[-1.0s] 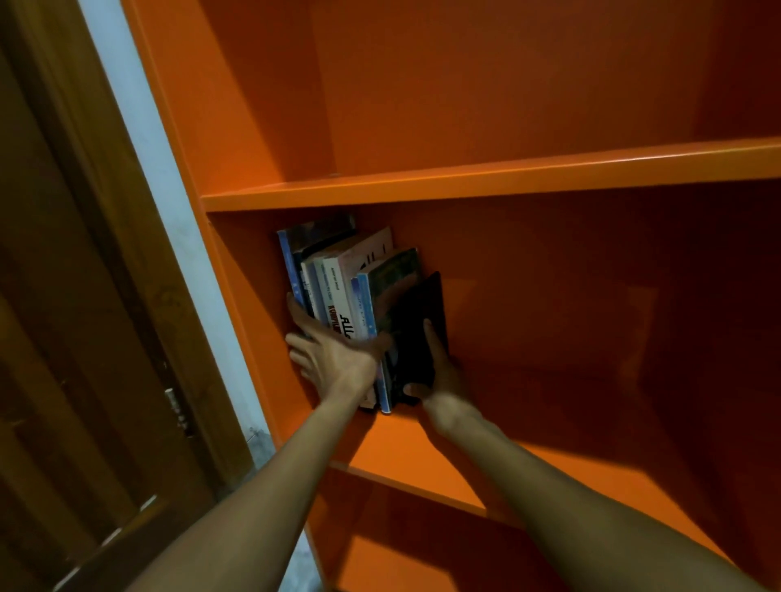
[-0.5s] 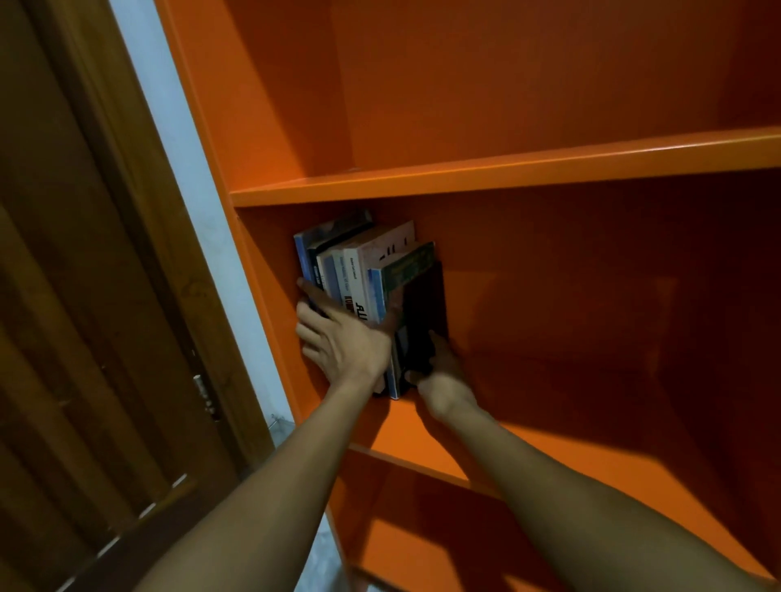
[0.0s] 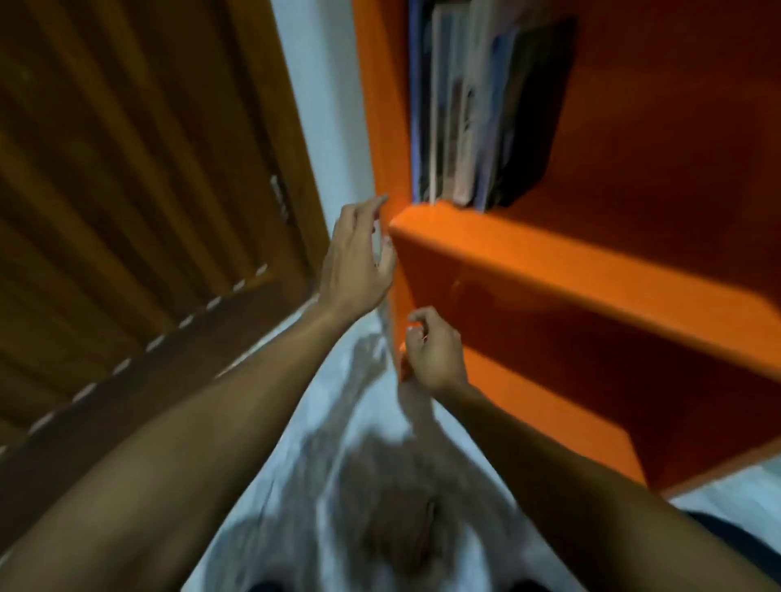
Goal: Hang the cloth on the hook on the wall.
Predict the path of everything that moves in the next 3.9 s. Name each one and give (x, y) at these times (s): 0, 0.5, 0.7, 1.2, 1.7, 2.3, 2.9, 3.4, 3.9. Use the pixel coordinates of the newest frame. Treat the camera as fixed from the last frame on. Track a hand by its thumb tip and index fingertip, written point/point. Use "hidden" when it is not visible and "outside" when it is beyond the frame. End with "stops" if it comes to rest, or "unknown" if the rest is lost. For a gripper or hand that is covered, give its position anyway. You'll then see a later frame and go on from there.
small pale patterned cloth: (403, 531) (403, 531) (402, 539) (387, 494) (337, 369) hidden hidden hidden hidden
left hand: (386, 238)/(382, 198) (353, 503)/(347, 474) (380, 539)/(371, 515) (359, 470)/(355, 480) (269, 266)/(268, 280) unknown
right hand: (414, 332)/(410, 323) (399, 509)/(404, 481) (411, 528)/(421, 495) (380, 476)/(386, 476) (302, 273)/(312, 285) unknown

